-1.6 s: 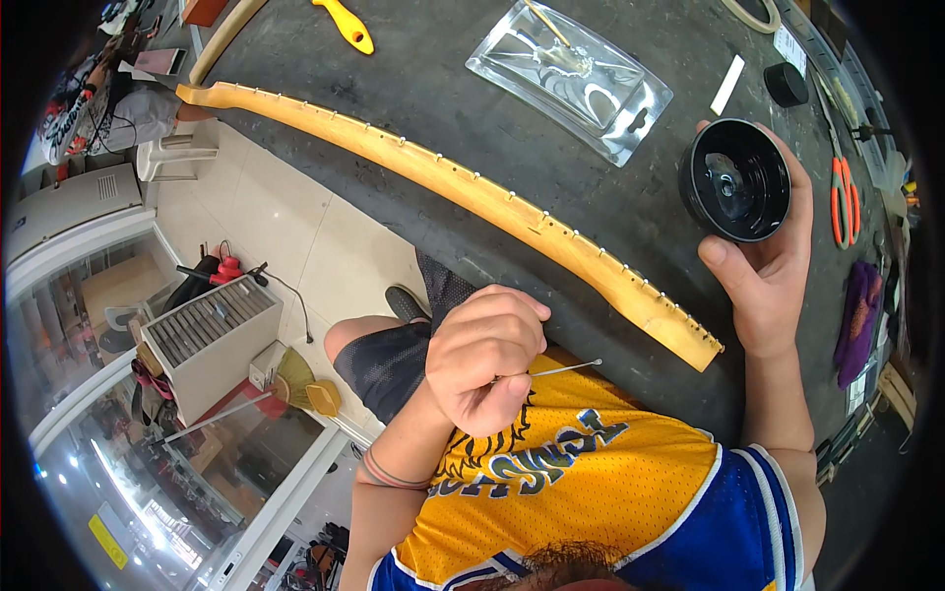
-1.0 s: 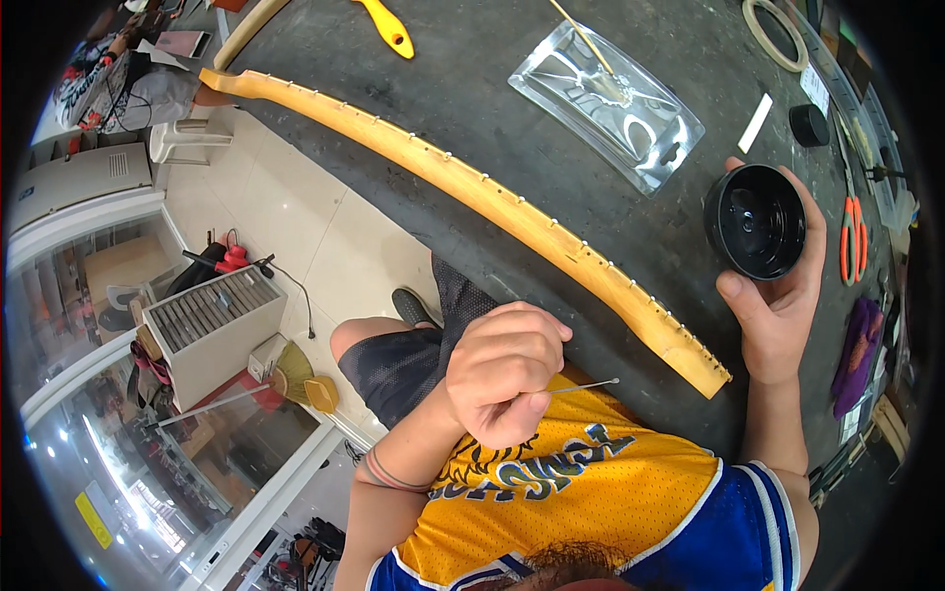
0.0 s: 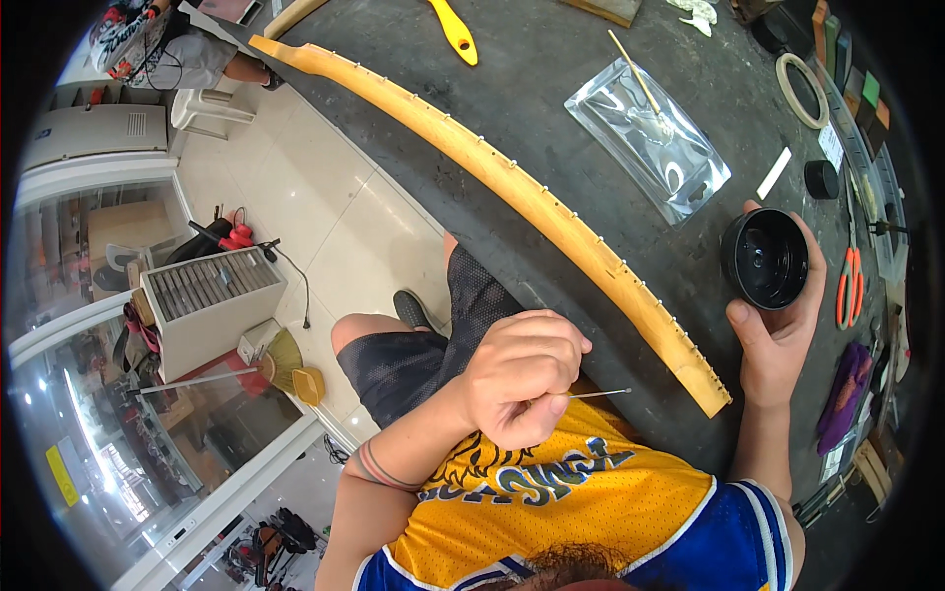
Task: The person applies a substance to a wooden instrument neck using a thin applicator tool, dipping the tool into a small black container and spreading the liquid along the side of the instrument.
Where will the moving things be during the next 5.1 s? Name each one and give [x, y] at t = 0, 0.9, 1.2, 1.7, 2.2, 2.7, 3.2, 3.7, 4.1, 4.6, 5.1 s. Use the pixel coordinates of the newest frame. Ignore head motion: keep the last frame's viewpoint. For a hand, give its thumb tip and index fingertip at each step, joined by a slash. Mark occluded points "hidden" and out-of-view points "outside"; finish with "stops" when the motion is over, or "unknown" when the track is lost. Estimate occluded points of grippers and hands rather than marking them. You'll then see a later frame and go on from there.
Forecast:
small round black container: [765, 259] [767, 256] [765, 253] [763, 246] [763, 246] [757, 247] [734, 244] [777, 192] [742, 77] [732, 65] [732, 65]
thin gray swab applicator: [594, 394] [597, 394] [599, 392] [598, 396] [595, 400] [595, 432] [796, 259] [798, 174] [746, 57] [748, 46] [748, 46]
left hand: [564, 386]/[551, 391] [571, 385]/[555, 388] [573, 384]/[557, 386] [575, 380]/[557, 384] [576, 381]/[559, 385] [560, 407]/[551, 409] [752, 225]/[759, 198] [827, 147]/[882, 135] unknown
right hand: [733, 298]/[785, 205] [729, 296]/[789, 208] [730, 294]/[788, 205] [733, 291]/[788, 204] [730, 291]/[785, 203] [726, 292]/[781, 203] [716, 304]/[770, 206] [763, 229]/[807, 168] [735, 94]/[776, 67] [721, 148]/[768, 102] [660, 193]/[699, 132]

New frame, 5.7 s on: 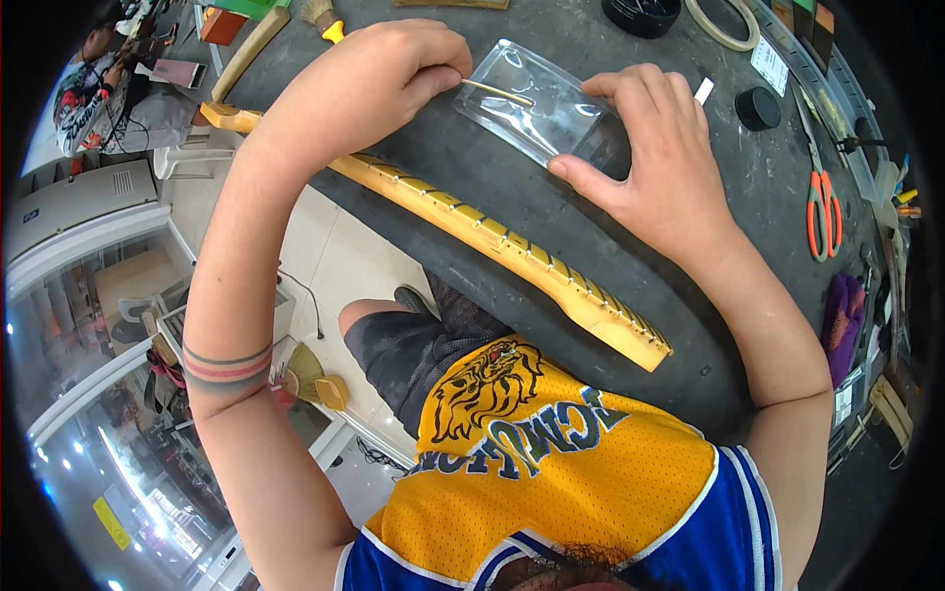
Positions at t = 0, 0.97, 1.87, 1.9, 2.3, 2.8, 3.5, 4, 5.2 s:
thin wooden stick: [495, 90] [499, 90] [491, 81] [495, 84] hidden hidden [544, 111] [536, 108] [592, 352]
left hand: [450, 70]/[452, 62] [456, 81]/[455, 71] [448, 77]/[443, 66] [450, 78]/[445, 66] [493, 93]/[504, 81] [552, 100]/[555, 88] [547, 82]/[542, 56] [516, 80]/[500, 69] [569, 375]/[545, 361]
right hand: [568, 157]/[597, 87] [672, 167]/[678, 116] [722, 268]/[731, 239] [720, 268]/[729, 240] [716, 273]/[723, 248] [716, 274]/[720, 251] [712, 273]/[716, 252] [710, 273]/[714, 254] [709, 277]/[714, 260]

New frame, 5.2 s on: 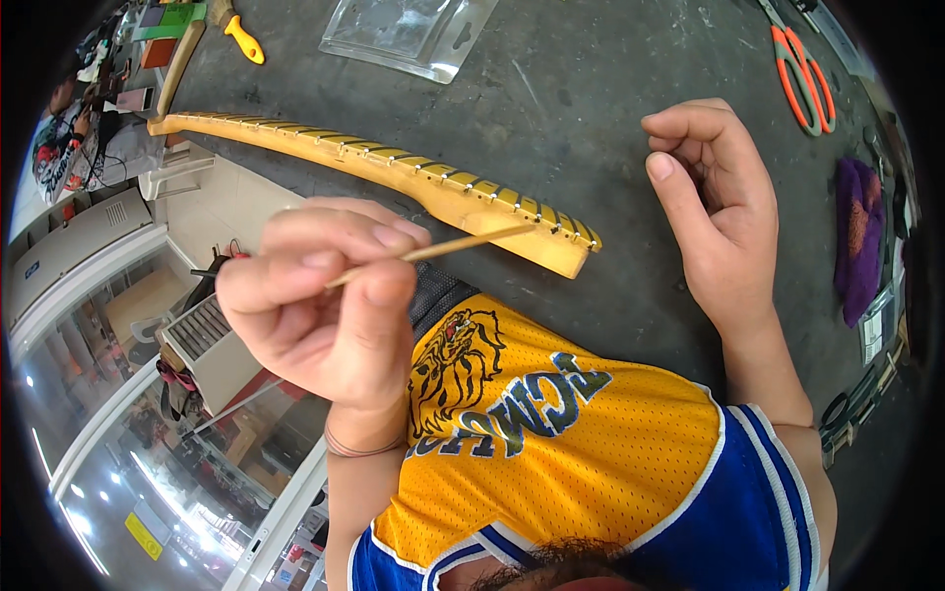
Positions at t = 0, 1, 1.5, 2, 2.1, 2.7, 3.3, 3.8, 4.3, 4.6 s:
thin wooden stick: [436, 250] [528, 274] [530, 272] [521, 274] [521, 274] [526, 273] [324, 60] [344, 19] [330, 16] [289, 24]
wooden guitar neck: [347, 154] [347, 154] [347, 154] [347, 154] [347, 154] [347, 154] [347, 154] [347, 154] [377, 145] [371, 147]
left hand: [377, 275]/[322, 255] [509, 304]/[444, 284] [514, 297]/[450, 283] [499, 303]/[433, 282] [502, 302]/[435, 285] [512, 297]/[444, 283] [288, 69]/[260, 70] [320, 20]/[304, 20] [316, 32]/[294, 38] [279, 53]/[254, 76]
right hand: [654, 156]/[652, 129] [655, 189]/[640, 186] [652, 188]/[636, 185] [650, 187]/[635, 184] [650, 187]/[635, 184] [651, 185]/[636, 185] [655, 187]/[643, 181] [656, 187]/[644, 178] [615, 249]/[618, 220] [580, 267]/[605, 228]

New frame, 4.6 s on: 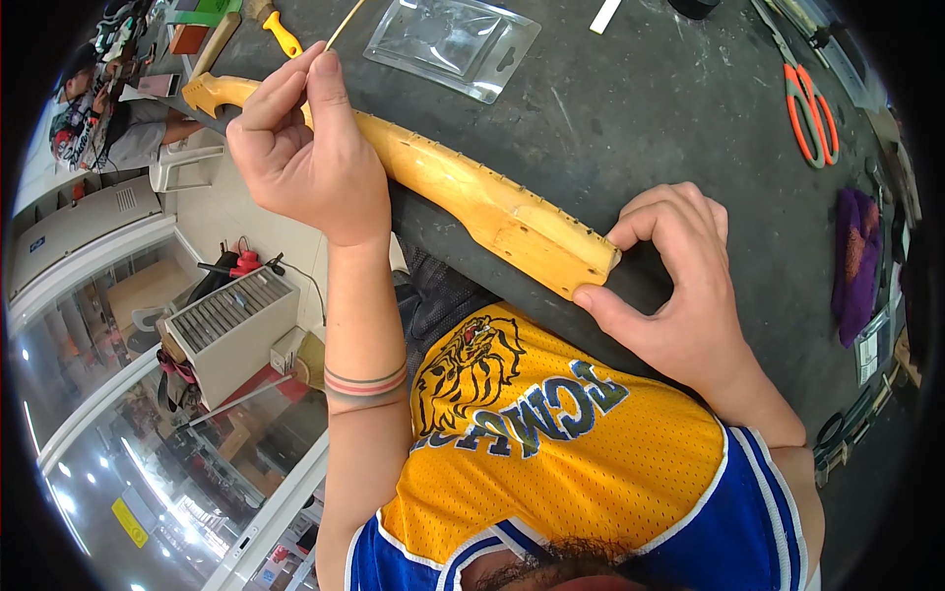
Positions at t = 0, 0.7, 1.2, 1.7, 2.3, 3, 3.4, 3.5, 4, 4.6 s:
thin wooden stick: [341, 27] [371, 39] [392, 31] [393, 42] [372, 40] [463, 170] [496, 256] [499, 261] [530, 285] [535, 285]
left hand: [329, 55]/[302, 73] [351, 45]/[319, 46] [362, 30]/[353, 27] [365, 51]/[354, 42] [340, 61]/[330, 58] [412, 201]/[405, 193] [467, 266]/[456, 259] [470, 271]/[459, 264] [498, 290]/[499, 286] [505, 296]/[504, 291]

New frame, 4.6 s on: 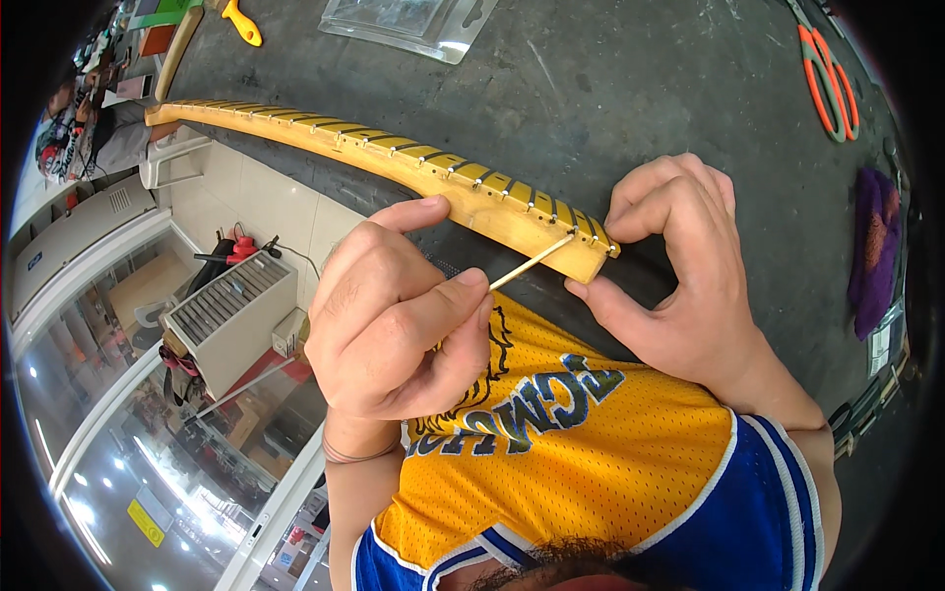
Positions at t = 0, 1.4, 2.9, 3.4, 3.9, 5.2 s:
thin wooden stick: [514, 273] [312, 23] [540, 291] [552, 289] [552, 288] [334, 7]
left hand: [480, 286]/[476, 283] [294, 35]/[283, 32] [502, 302]/[493, 299] [511, 300]/[511, 300] [508, 298]/[512, 299] [304, 19]/[288, 22]

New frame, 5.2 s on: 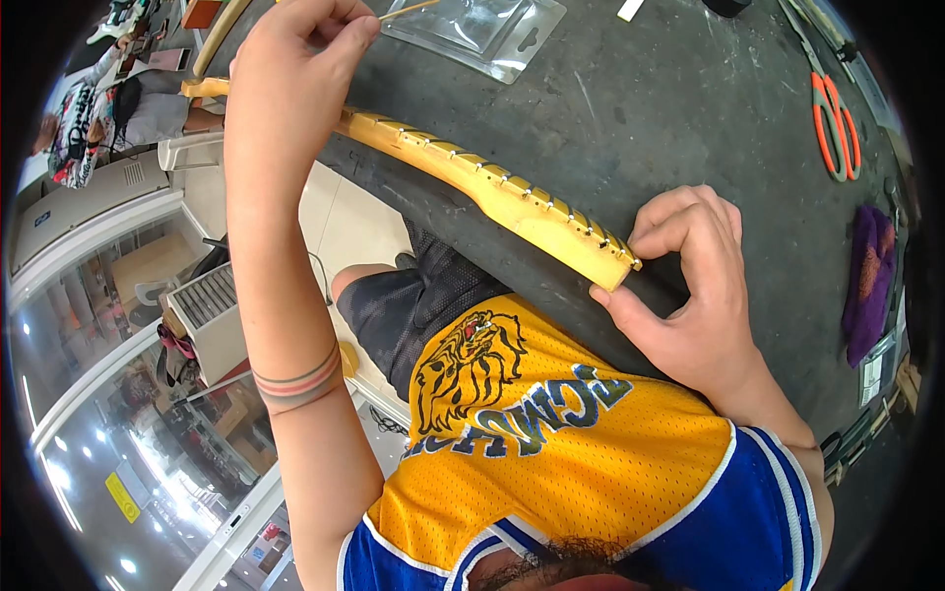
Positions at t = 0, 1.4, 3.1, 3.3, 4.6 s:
thin wooden stick: [399, 12] [380, 108] [500, 244] [501, 244] [436, 231]
left hand: [370, 18]/[353, 17] [344, 144]/[336, 137] [466, 250]/[460, 248] [469, 249]/[464, 251] [405, 248]/[396, 239]

